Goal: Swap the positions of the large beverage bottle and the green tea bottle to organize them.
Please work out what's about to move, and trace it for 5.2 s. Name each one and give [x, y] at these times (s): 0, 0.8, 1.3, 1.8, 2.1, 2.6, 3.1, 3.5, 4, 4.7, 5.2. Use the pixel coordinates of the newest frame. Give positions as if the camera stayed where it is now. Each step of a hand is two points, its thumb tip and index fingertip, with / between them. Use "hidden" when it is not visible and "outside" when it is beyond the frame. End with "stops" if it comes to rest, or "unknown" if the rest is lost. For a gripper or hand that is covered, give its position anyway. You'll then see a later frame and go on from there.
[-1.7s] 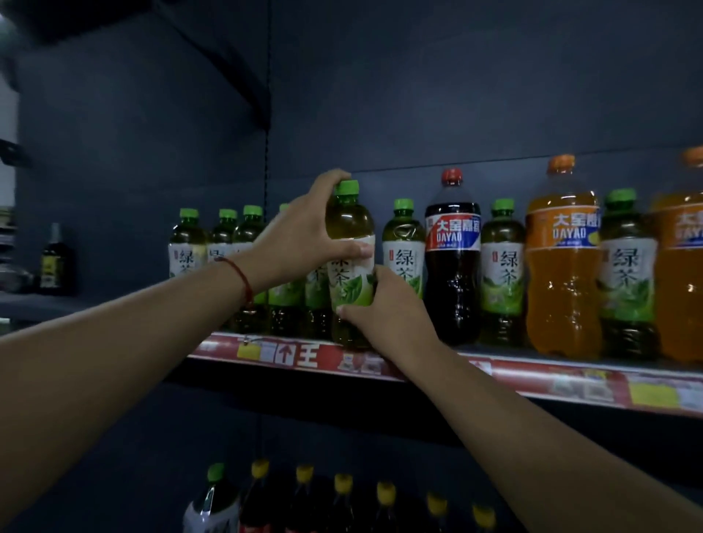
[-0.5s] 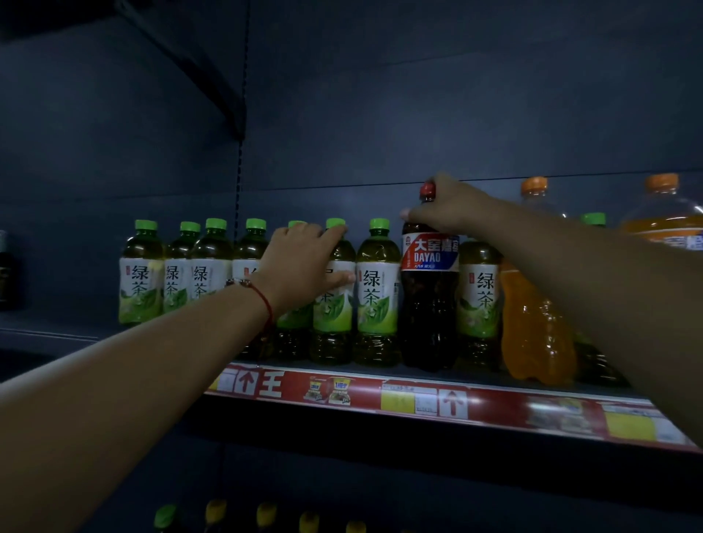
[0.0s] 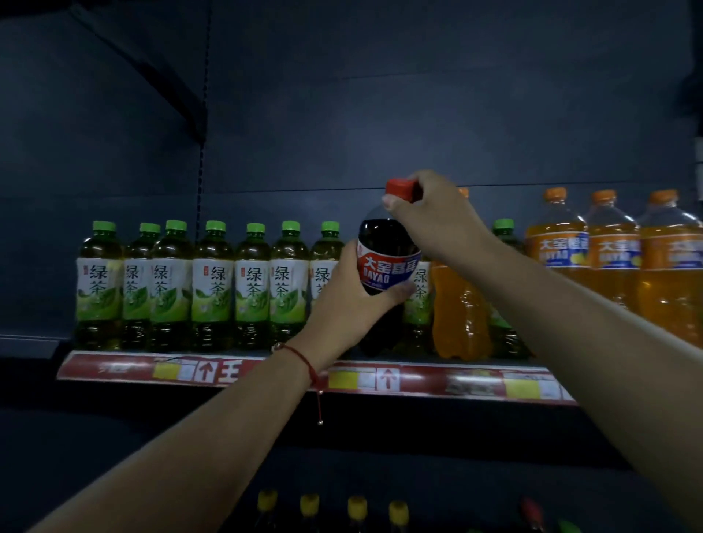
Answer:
red-capped Dayao cola bottle: [387, 269] outside outside outside outside outside outside outside outside [460, 520] [460, 520]
green tea bottle: hidden hidden outside outside outside outside outside outside outside [413, 514] [373, 284]
left hand: [419, 282]/[380, 240] [444, 529]/[414, 493] outside outside outside/[475, 522] outside outside outside outside [421, 434]/[371, 323] [388, 272]/[386, 207]
right hand: [383, 191]/[393, 187] outside outside outside outside outside outside outside outside outside/[409, 477] [351, 334]/[373, 304]

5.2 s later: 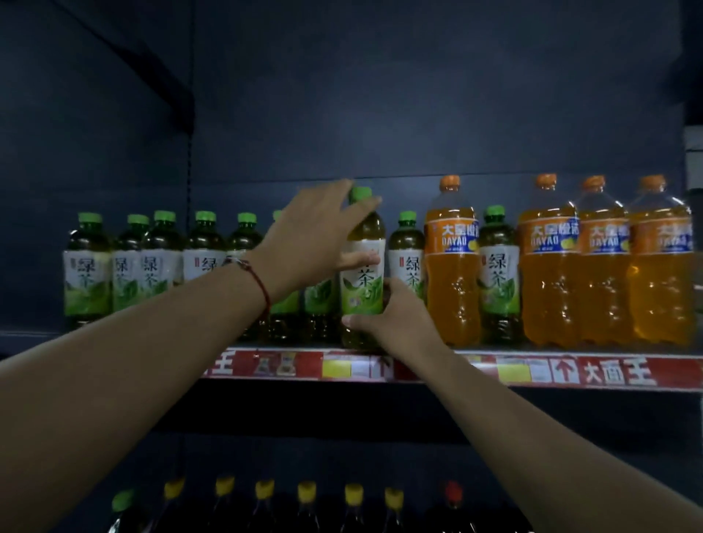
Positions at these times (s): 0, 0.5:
left hand: [378, 258]/[376, 193] [373, 273]/[367, 211]
right hand: [343, 321]/[365, 292] [357, 316]/[366, 293]

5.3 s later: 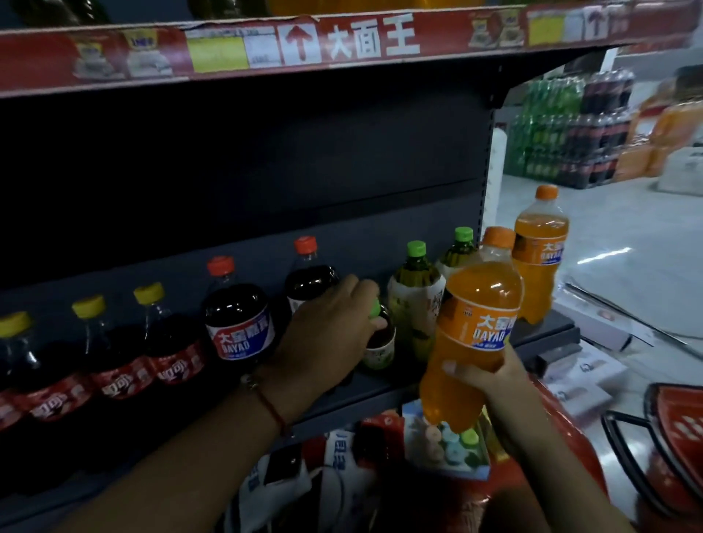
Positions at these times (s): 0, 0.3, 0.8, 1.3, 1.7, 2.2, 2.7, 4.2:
green tea bottle: [378, 339] [323, 432] [250, 451] [233, 414] hidden hidden outside outside
Dayao orange soda bottle: [473, 330] [440, 294] [379, 303] [370, 276] stops
left hand: [388, 313]/[376, 294] [312, 354]/[308, 347] [242, 383]/[238, 371] [209, 329]/[218, 326] outside unknown
right hand: [439, 371]/[455, 334] [399, 346]/[422, 303] [350, 347]/[377, 306] [282, 477]/[297, 382] [191, 321]/[191, 201] outside outside unknown

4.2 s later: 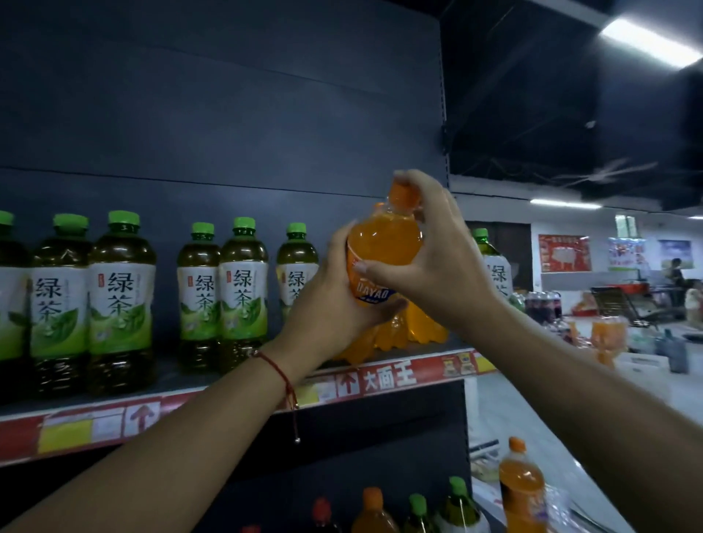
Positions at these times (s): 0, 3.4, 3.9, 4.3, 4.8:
Dayao orange soda bottle: [381, 269] outside outside outside [425, 522]
left hand: [411, 305]/[359, 222] outside outside outside outside/[331, 520]
right hand: [356, 266]/[394, 175] outside outside outside outside

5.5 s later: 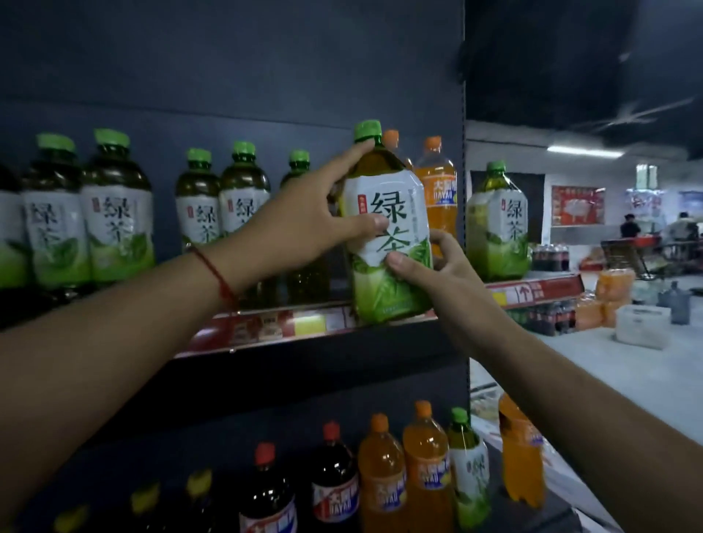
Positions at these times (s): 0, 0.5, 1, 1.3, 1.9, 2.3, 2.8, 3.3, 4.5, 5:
Dayao orange soda bottle: [394, 154] [394, 154] [394, 154] [388, 203] [438, 186] [525, 243] [457, 480] outside hidden hidden
large square green tea bottle: [386, 225] [363, 227] stops
large square green tea bottle: [466, 467] [466, 467] [466, 467] [466, 467] [466, 467] [466, 467] [466, 467] [466, 467] [466, 467] [486, 480]
left hand: [386, 222]/[374, 138] [370, 219]/[369, 172] [377, 240]/[371, 172] [377, 240]/[372, 169] [377, 240]/[368, 173] [488, 224]/[455, 193] [483, 461]/[437, 398] outside/[385, 500] [489, 458]/[468, 395] [504, 474]/[478, 410]
right hand: [389, 261]/[407, 232] [364, 246]/[368, 243] [379, 152]/[406, 133] [365, 172]/[397, 170] [421, 163]/[452, 134] [533, 181]/[540, 181] [451, 379]/[454, 357] outside unknown

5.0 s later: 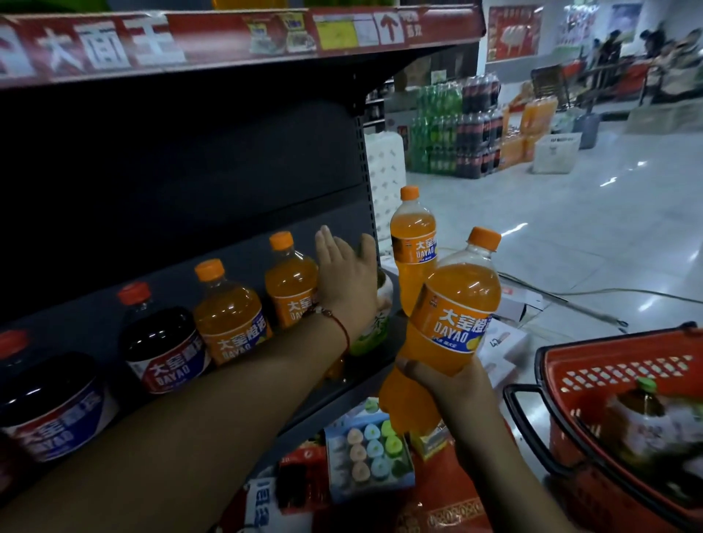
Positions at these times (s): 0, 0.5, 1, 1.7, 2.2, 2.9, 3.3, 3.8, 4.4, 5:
Dayao orange soda bottle: hidden [442, 350] [344, 297] [265, 238] stops
large square green tea bottle: [371, 308] [351, 369] [257, 432] [272, 422] [265, 296] outside outside outside stops
left hand: [390, 297]/[359, 236] [360, 371]/[300, 300] [238, 428]/[165, 367] [235, 419]/[173, 353] [195, 270]/[67, 123] outside outside outside outside outside

